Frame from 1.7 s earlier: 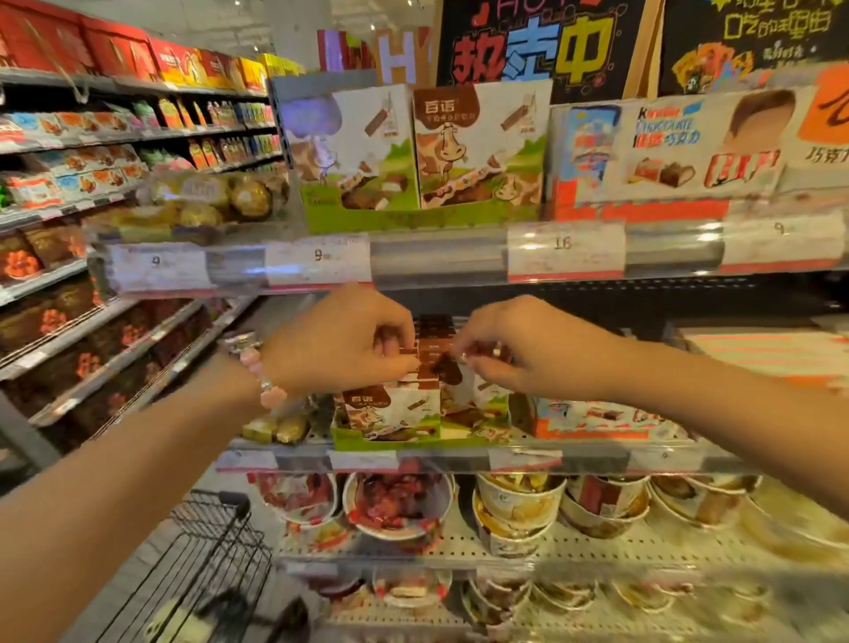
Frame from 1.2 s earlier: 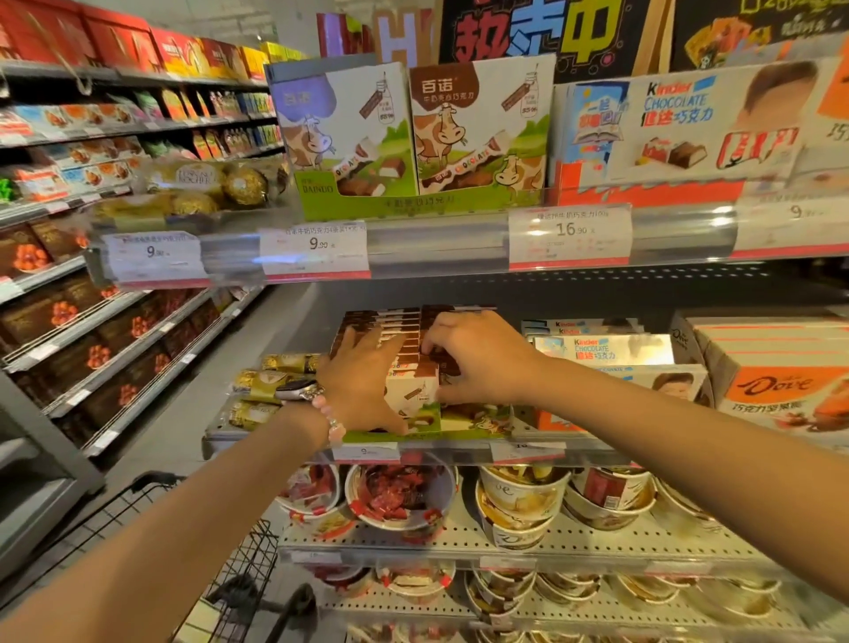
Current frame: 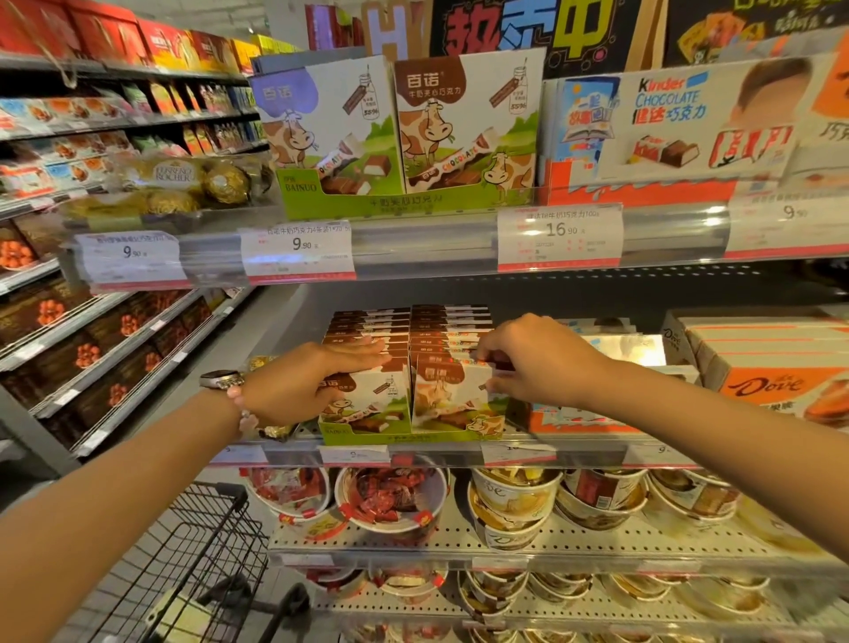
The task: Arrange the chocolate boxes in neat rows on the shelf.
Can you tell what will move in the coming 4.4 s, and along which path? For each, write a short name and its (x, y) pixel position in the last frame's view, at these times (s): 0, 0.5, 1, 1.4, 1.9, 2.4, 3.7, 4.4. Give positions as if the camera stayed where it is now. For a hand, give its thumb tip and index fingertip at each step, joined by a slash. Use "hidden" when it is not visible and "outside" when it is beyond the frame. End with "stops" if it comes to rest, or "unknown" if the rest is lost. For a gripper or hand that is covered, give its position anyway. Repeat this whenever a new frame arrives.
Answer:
row of brown and white Bainuo chocolate boxes: (369, 373) (368, 370) (372, 369) (372, 369) (373, 371) (370, 379) (354, 360) (354, 360)
row of Kinder chocolate boxes: (610, 365) (610, 365) (610, 365) (610, 365) (610, 365) (610, 365) (640, 365) (633, 359)
left hand: (341, 389)/(388, 346) (380, 408)/(363, 313) (397, 396)/(388, 307) (402, 403)/(397, 314) (402, 398)/(400, 327) (429, 371)/(415, 315) (588, 392)/(577, 356) (586, 390)/(576, 354)
right hand: (480, 383)/(467, 357) (467, 384)/(452, 298) (439, 390)/(429, 303) (425, 392)/(414, 320) (411, 394)/(415, 314) (451, 311)/(453, 281) (644, 395)/(605, 327) (644, 387)/(610, 342)

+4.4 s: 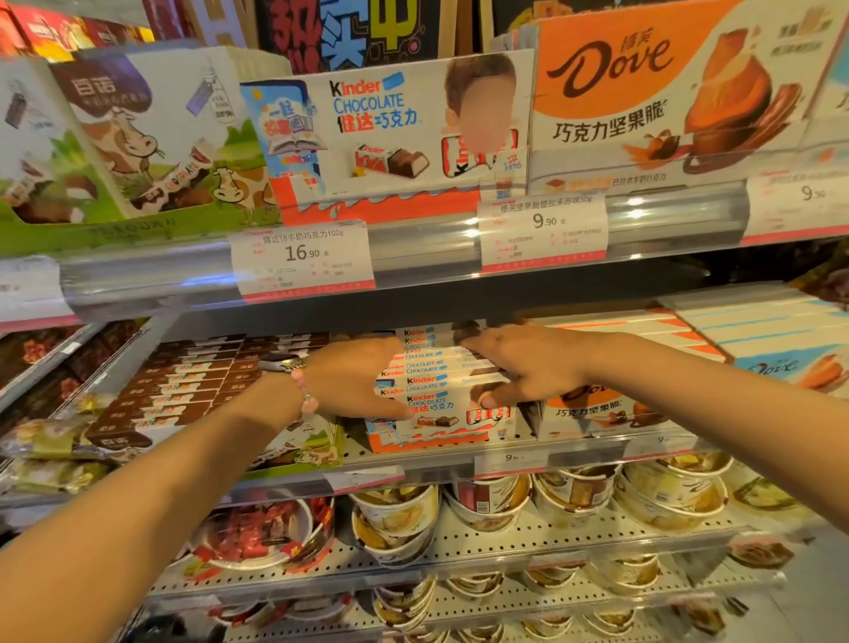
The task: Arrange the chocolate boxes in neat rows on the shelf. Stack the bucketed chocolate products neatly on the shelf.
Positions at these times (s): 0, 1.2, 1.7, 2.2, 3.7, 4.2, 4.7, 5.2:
row of Kinder chocolate boxes: (438, 378) (435, 384) (438, 386) (438, 386) (482, 369) stops
cream and red wafer tub: (92, 551) (92, 551) (92, 551) (92, 551) (92, 551) (92, 551) (100, 548) (63, 567)
dark brown and red wafer tub: (255, 533) (255, 533) (255, 533) (255, 533) (255, 533) (255, 533) (251, 523) (227, 532)
left hand: (418, 408)/(415, 368) (419, 412)/(418, 368) (417, 415)/(417, 365) (412, 417)/(412, 361) (173, 551)/(170, 544) (151, 565)/(115, 556) (142, 546)/(133, 537) (113, 558)/(95, 556)
right hand: (476, 399)/(454, 351) (481, 423)/(433, 366) (477, 418)/(444, 355) (478, 417)/(438, 356) (290, 546)/(287, 525) (297, 552)/(323, 521) (283, 535)/(298, 533) (268, 532)/(276, 551)

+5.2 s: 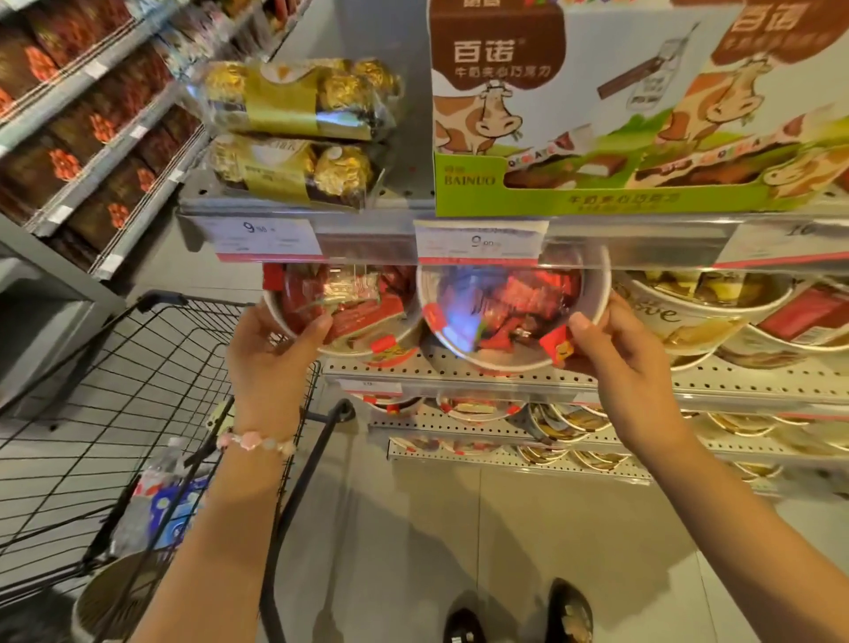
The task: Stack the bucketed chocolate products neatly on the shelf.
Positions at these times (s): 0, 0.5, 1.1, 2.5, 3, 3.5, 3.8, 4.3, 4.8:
cream and red wafer tub: (342, 302) (364, 302) (357, 299) (353, 295) (353, 291) (351, 291) (350, 292) (339, 299) (339, 299)
white and pink Dove tub: (796, 318) (796, 318) (796, 318) (796, 318) (796, 318) (796, 318) (796, 318) (796, 318) (822, 305)
left hand: (327, 321)/(304, 316) (315, 278)/(304, 295) (396, 342)/(319, 265) (391, 341)/(329, 279) (398, 329)/(324, 277) (392, 329)/(323, 284) (399, 328)/(319, 281) (577, 370)/(547, 333) (751, 335)/(602, 276)
right hand: (566, 314)/(564, 341) (595, 258)/(575, 281) (511, 356)/(555, 277) (480, 344)/(545, 275) (494, 344)/(550, 274) (486, 343)/(552, 274) (490, 345)/(554, 270) (684, 372)/(734, 317) (796, 320)/outside

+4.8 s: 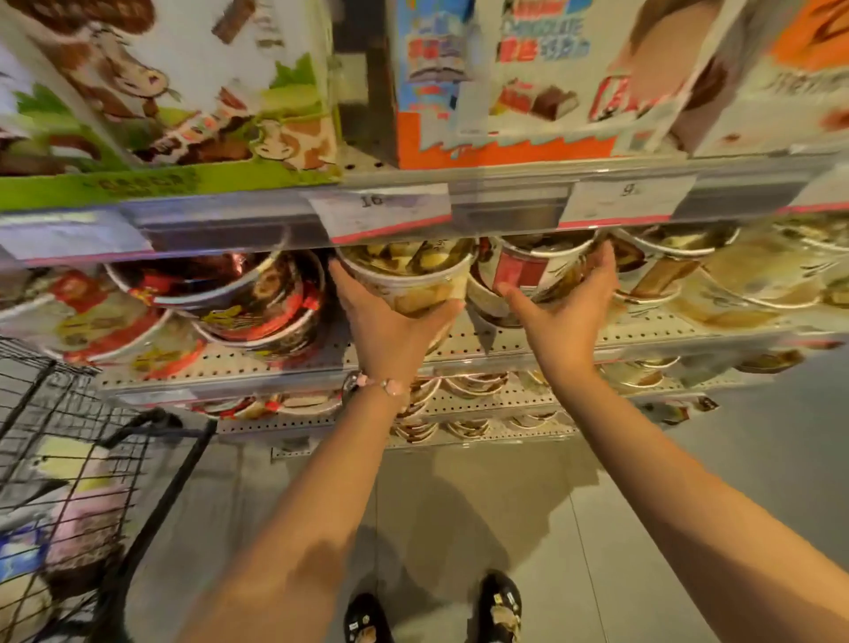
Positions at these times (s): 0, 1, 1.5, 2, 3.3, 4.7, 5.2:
cream and yellow Dove tub: (409, 273) (403, 279) (400, 279) (395, 279) (386, 275) (386, 276) (376, 277)
white and pink Dove tub: (537, 265) (523, 265) (525, 265) (528, 264) (523, 258) (524, 261) (520, 265)
cream Dove tub with chocolate picture: (427, 332) (427, 332) (427, 332) (427, 332) (399, 327) stops
white Dove tub with chocolate picture: (501, 308) (501, 308) (501, 308) (501, 308) (501, 308) (519, 307) (514, 314)
left hand: (460, 300)/(333, 257) (442, 304)/(340, 261) (452, 298)/(340, 261) (446, 297)/(331, 270) (438, 334)/(327, 311) (391, 318)/(338, 319) (375, 319)/(340, 312)
right hand: (503, 282)/(600, 245) (517, 294)/(574, 237) (502, 293)/(565, 231) (511, 292)/(571, 240) (493, 280)/(568, 233) (560, 292)/(568, 283) (558, 293)/(552, 289)

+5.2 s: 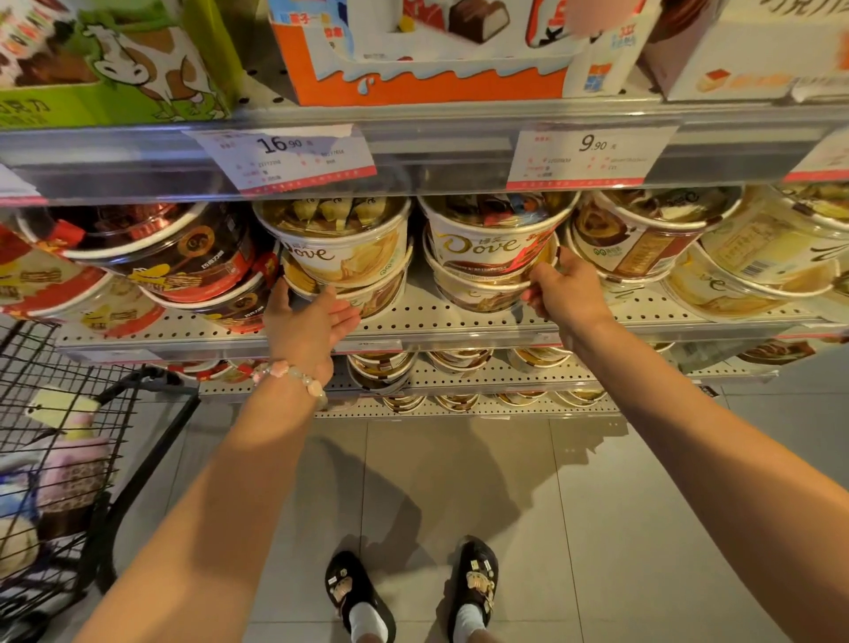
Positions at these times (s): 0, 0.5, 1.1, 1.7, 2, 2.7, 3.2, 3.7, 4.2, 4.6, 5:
white and brown Dove tub: (653, 231) (653, 231) (653, 231) (653, 231) (653, 231) (653, 231) (653, 231) (639, 222) (625, 223) (624, 228) (622, 221)
white Dove tub with chocolate picture: (486, 288) (484, 292) (466, 295) stops
left hand: (332, 287)/(301, 277) (331, 282)/(291, 275) (354, 284)/(287, 256) (388, 257)/(272, 227) (388, 260)/(278, 226) (378, 272)/(282, 230) (596, 295)/(541, 238) (728, 239)/(578, 216) (673, 254)/(551, 208) (667, 262)/(577, 212) (684, 236)/(552, 214)
right hand: (534, 267)/(528, 263) (540, 267)/(536, 252) (521, 272)/(578, 218) (458, 276)/(545, 210) (448, 270)/(547, 218) (468, 285)/(554, 216) (746, 298)/(803, 252) (778, 270)/outside (766, 267)/(846, 198) (770, 266)/(847, 209) (769, 263)/outside

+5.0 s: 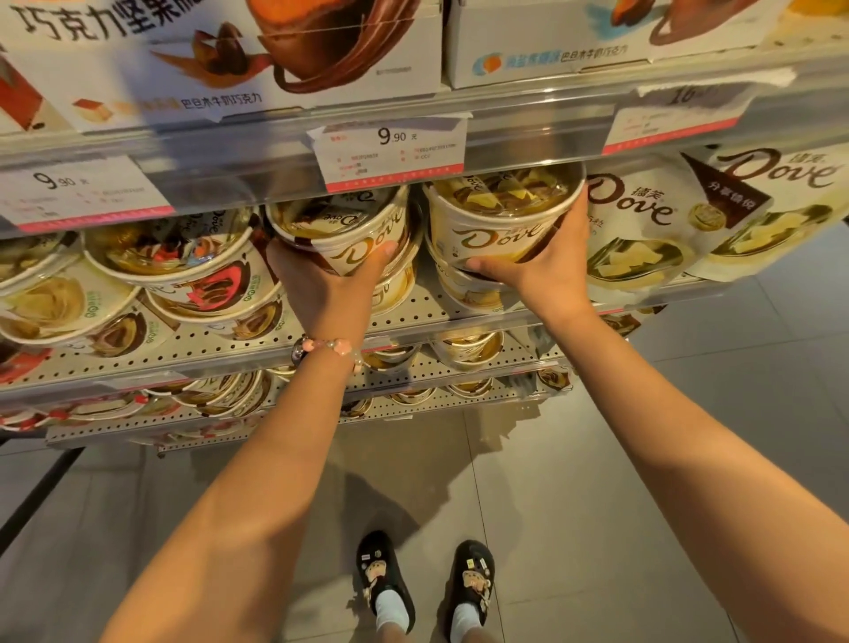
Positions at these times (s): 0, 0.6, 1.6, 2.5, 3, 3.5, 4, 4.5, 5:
pale yellow Dove tub: (503, 216) (500, 215) (503, 218) (505, 220) (514, 219) stops
cream and gold Dove tub: (391, 281) (391, 281) (391, 281) (373, 294) (368, 304) (374, 301) (374, 303) (390, 304) (390, 304)
pale yellow Dove tub: (475, 284) (475, 284) (475, 284) (488, 284) (494, 288) (500, 290) (497, 286) (485, 290) (485, 290)
left hand: (390, 240)/(269, 230) (396, 235)/(279, 230) (388, 234)/(276, 240) (340, 295)/(327, 299) (312, 293)/(315, 278) (355, 302)/(320, 297) (331, 294)/(296, 268) (397, 281)/(282, 255) (409, 266)/(282, 239)
right hand: (462, 259)/(560, 180) (470, 261)/(548, 183) (470, 262)/(549, 196) (543, 269)/(548, 244) (565, 258)/(542, 240) (563, 265)/(556, 253) (565, 257)/(544, 239) (509, 270)/(571, 205) (477, 263)/(562, 197)

